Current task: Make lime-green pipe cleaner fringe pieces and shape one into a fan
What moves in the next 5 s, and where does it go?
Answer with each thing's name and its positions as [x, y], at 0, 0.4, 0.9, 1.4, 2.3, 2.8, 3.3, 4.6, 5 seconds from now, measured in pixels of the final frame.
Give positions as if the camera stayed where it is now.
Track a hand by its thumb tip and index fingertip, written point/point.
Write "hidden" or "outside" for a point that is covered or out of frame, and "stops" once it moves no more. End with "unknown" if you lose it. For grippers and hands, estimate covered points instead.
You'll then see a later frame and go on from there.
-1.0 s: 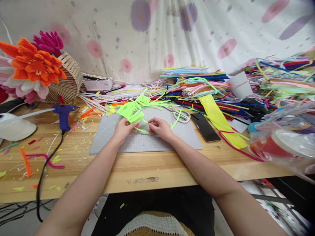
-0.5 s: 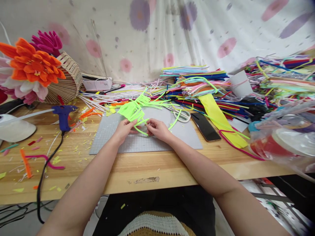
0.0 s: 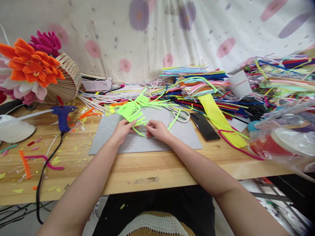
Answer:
right hand: [145, 127]/[147, 130] [145, 128]/[147, 129] [144, 126]/[146, 128] [144, 127]/[146, 129] [145, 125]/[146, 127] [145, 128]/[146, 129] [144, 129]/[146, 130] [145, 126]/[145, 121] [144, 128]/[144, 127]

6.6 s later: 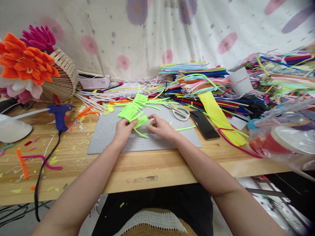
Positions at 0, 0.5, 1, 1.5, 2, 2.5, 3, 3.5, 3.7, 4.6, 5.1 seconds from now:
lime-green pipe cleaner fringe piece: [135, 115] [136, 115] [136, 117] [135, 116] [135, 116] [136, 116] [138, 117] [141, 118] [139, 120] stops
left hand: [140, 120]/[138, 119] [147, 128]/[144, 124] [143, 120]/[140, 122] [138, 118]/[136, 120] [139, 119]/[137, 122] [141, 121]/[138, 124] [141, 130]/[136, 131] [143, 124]/[147, 117] [139, 125]/[142, 117] [142, 123]/[136, 117] [140, 126]/[137, 118]
right hand: [146, 127]/[147, 123] [146, 127]/[146, 122] [146, 125]/[144, 123] [144, 123]/[146, 123] [144, 122]/[146, 124] [144, 124]/[145, 126] [144, 121]/[148, 122] [144, 121]/[145, 122] [142, 124]/[143, 124] stops

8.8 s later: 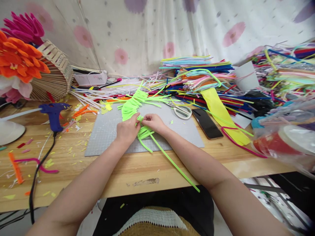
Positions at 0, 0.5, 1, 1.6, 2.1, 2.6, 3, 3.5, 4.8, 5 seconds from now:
left hand: [137, 123]/[138, 113] [139, 122]/[136, 115] [139, 122]/[136, 115] [137, 123]/[137, 114] [140, 126]/[142, 114] [141, 128]/[146, 116] [141, 128]/[147, 117] [140, 125]/[142, 117] [136, 123]/[134, 117] [137, 123]/[134, 117]
right hand: [142, 122]/[143, 124] [141, 123]/[142, 123] [141, 123]/[143, 124] [141, 123]/[144, 124] [142, 118]/[144, 118] [156, 100]/[158, 103] [151, 105]/[150, 107] [141, 118]/[145, 114] [143, 121]/[146, 122] [143, 124]/[145, 126]

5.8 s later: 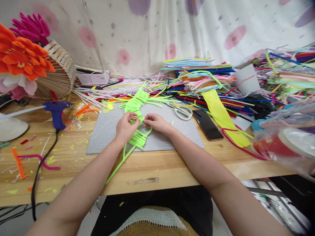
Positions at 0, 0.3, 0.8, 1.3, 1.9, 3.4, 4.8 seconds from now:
left hand: [139, 121]/[137, 116] [139, 124]/[139, 123] [138, 126]/[137, 127] [136, 122]/[136, 122] [137, 122]/[137, 122] [142, 123]/[141, 120] [142, 127]/[145, 124]
right hand: [142, 122]/[145, 123] [142, 122]/[145, 123] [142, 123]/[145, 123] [144, 123]/[146, 125] [143, 122]/[144, 123] [144, 121]/[145, 123] [154, 104]/[154, 109]

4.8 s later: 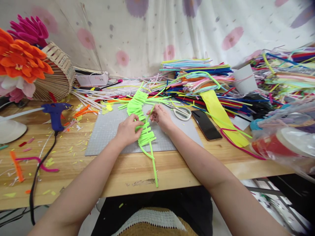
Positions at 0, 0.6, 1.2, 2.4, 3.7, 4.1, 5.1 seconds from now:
left hand: [141, 128]/[144, 125] [147, 131]/[143, 126] [138, 123]/[141, 123] [141, 124]/[142, 124] [139, 121]/[139, 120] [140, 121]/[139, 120] [141, 122]/[141, 123]
right hand: [153, 105]/[153, 110] [152, 107]/[153, 109] [150, 110]/[152, 111] [148, 113]/[150, 115] [145, 123]/[147, 126] [145, 123]/[146, 126] [146, 119]/[148, 122]

